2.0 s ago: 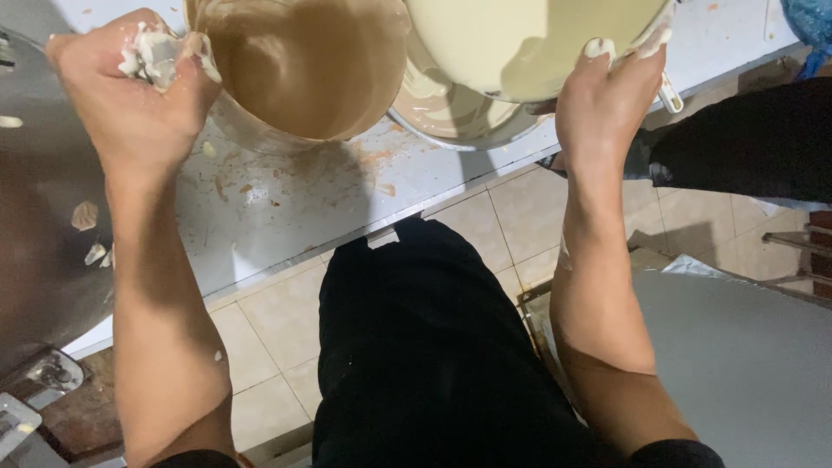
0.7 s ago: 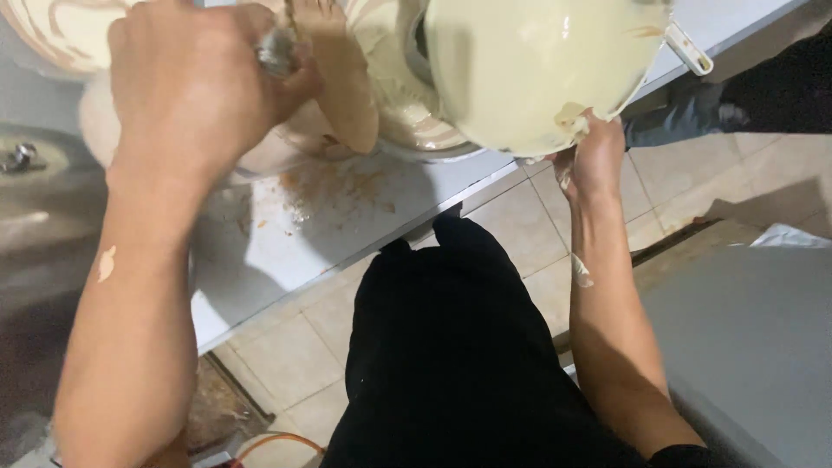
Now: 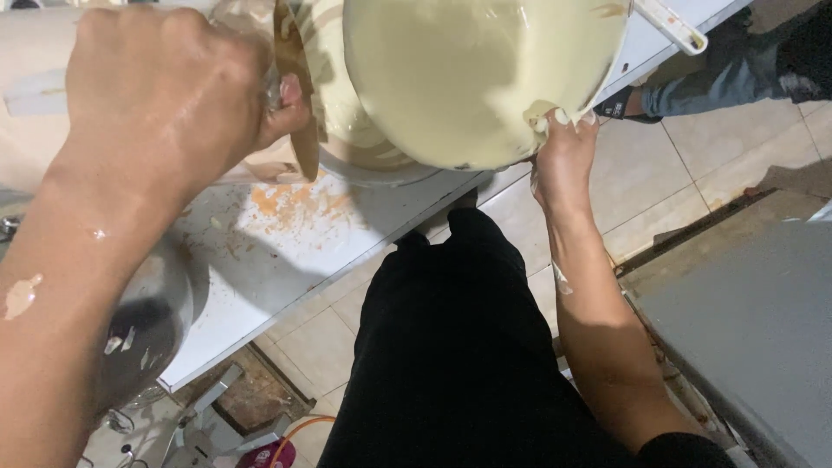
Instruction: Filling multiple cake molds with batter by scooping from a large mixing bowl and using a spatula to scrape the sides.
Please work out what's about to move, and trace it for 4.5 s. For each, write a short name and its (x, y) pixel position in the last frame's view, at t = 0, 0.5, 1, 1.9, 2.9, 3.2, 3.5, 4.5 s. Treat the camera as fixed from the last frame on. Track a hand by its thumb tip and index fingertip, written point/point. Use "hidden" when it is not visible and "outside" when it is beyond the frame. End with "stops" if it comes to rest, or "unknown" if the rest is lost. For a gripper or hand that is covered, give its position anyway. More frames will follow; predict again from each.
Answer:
clear plastic pitcher of brown batter: (162, 94) (164, 85) (174, 83) (139, 87) (137, 89) (138, 95) (204, 111) (140, 171)
metal pot of pale batter: (484, 58) (482, 51) (485, 58) (491, 48) (493, 48) (492, 47) (490, 41) (339, 91)
left hand: (283, 76)/(208, 95) (291, 64)/(217, 88) (296, 70)/(229, 85) (305, 65)/(235, 83) (338, 109)/(258, 102) (326, 93)/(246, 85) (233, 74)/(191, 127) (63, 194)/(70, 232)
right hand: (552, 113)/(549, 102) (561, 101)/(572, 85) (560, 107)/(567, 94) (567, 104)/(550, 99) (560, 103)/(569, 84) (559, 104)/(561, 84) (549, 93)/(539, 63) (429, 93)/(400, 17)

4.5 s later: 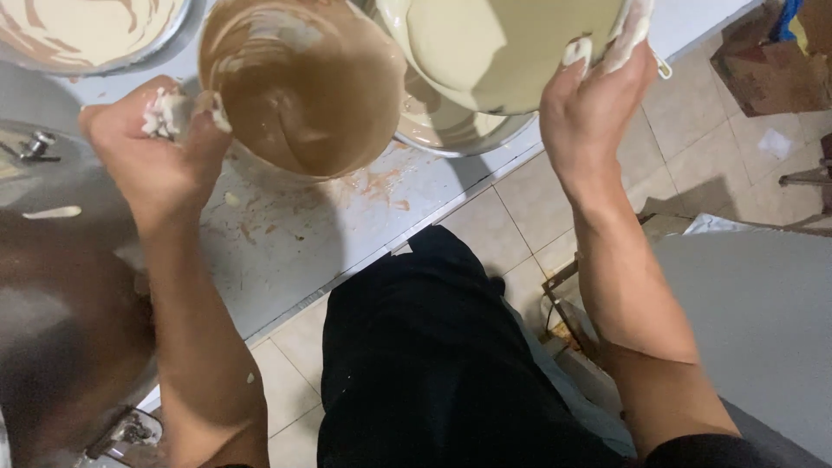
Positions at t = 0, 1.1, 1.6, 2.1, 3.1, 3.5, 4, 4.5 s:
clear plastic pitcher of brown batter: (296, 88) (298, 100) (298, 98) (299, 91) (357, 18) (397, 8) (409, 4) (414, 11)
metal pot of pale batter: (507, 39) hidden (502, 51) (525, 51) (560, 75) (548, 78) (554, 72) (537, 77)
left hand: (218, 95)/(181, 152) (215, 87)/(171, 146) (211, 92)/(164, 148) (219, 86)/(168, 143) (445, 23)/(414, 28) (468, 30)/(423, 21) (470, 42)/(428, 30) (481, 57)/(434, 32)

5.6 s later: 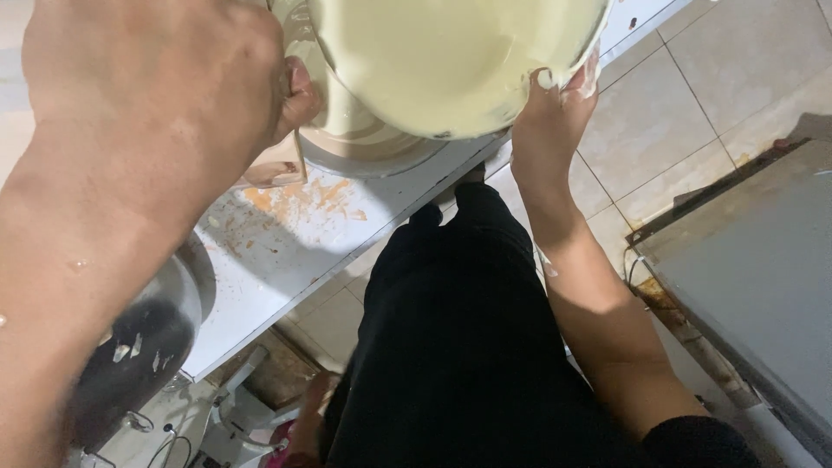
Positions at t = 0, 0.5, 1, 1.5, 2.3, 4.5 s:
clear plastic pitcher of brown batter: (143, 91) (141, 92) (140, 97) (138, 101) (203, 113) (134, 168)
left hand: (285, 53)/(200, 105) (283, 48)/(209, 105) (307, 72)/(204, 99) (284, 64)/(207, 100) (199, 64)/(144, 109) (52, 230)/(96, 239)
right hand: (532, 75)/(559, 24) (534, 72)/(567, 24) (537, 71)/(580, 25) (537, 77)/(577, 17) (545, 70)/(585, 21) unknown

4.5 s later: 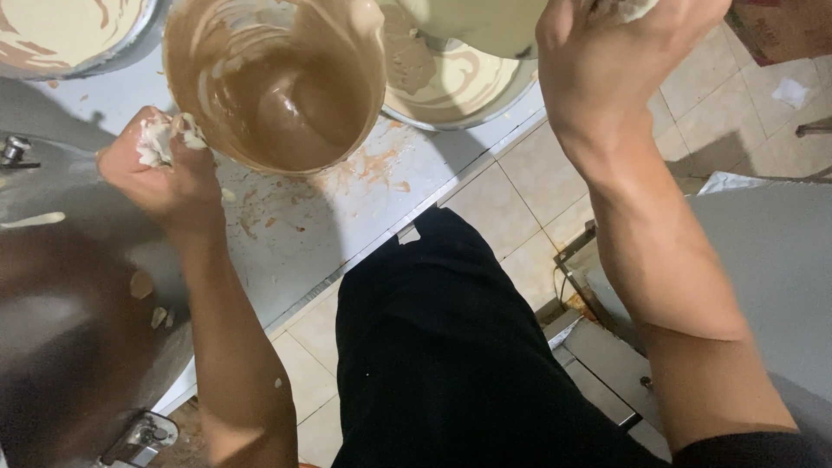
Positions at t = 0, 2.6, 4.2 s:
left hand: (180, 127)/(182, 168) (169, 120)/(163, 175) (181, 131)/(181, 174)

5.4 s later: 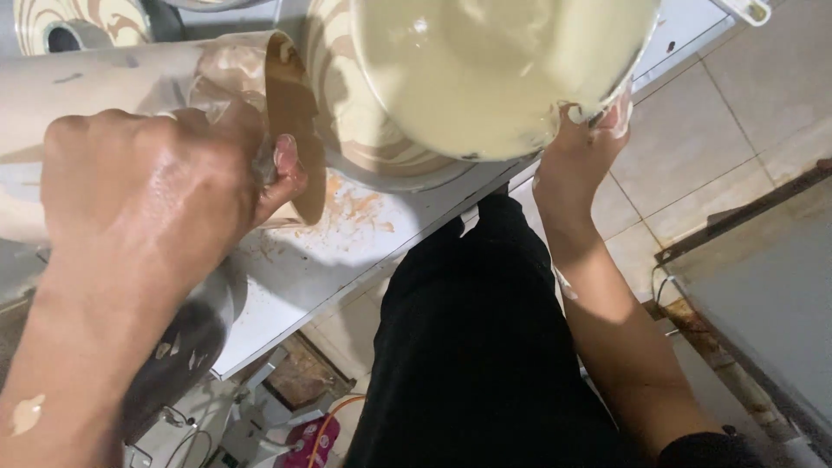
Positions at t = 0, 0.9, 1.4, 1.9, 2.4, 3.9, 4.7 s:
clear plastic pitcher of brown batter: (162, 124) (206, 77) (232, 69) (232, 66) (249, 60) (245, 65) (176, 102)
metal pot of pale batter: (503, 62) (483, 57) (477, 69) (480, 66) (475, 69) (485, 67) (518, 69)
left hand: (283, 137)/(213, 126) (328, 145)/(231, 177) (346, 111)/(252, 140) (309, 119)/(288, 174) (284, 121)/(289, 162) (256, 118)/(300, 160) (239, 96)/(278, 128)
right hand: (562, 104)/(609, 57) (549, 110)/(573, 69) (552, 114)/(579, 78) (550, 114)/(576, 68) (543, 110)/(578, 71) (548, 105)/(577, 63) (556, 94)/(583, 61)

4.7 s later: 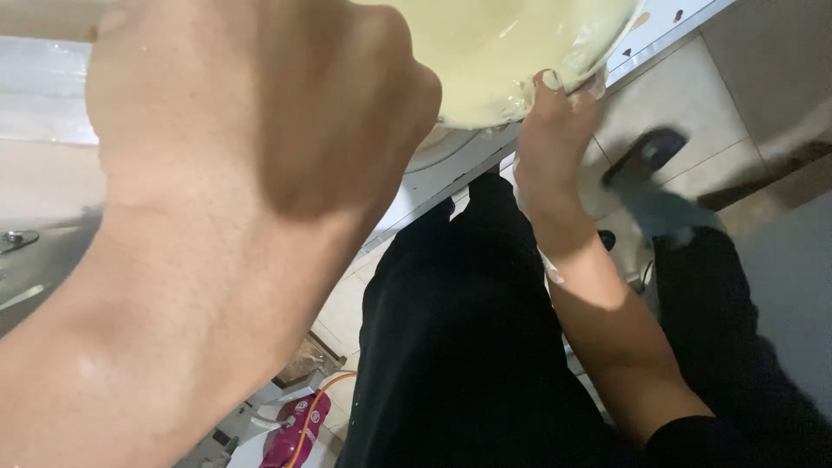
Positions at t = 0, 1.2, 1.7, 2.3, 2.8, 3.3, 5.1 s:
clear plastic pitcher of brown batter: (91, 97) hidden hidden (217, 132) (172, 149) (164, 137) (28, 164)
metal pot of pale batter: (507, 49) (520, 48) (512, 44) (532, 28) outside outside (54, 330)
right hand: (547, 78)/(577, 42) (539, 78)/(565, 34) (534, 74)/(562, 28) (585, 81)/(588, 46) (634, 41)/outside (524, 82)/(532, 5) (41, 312)/(56, 304)

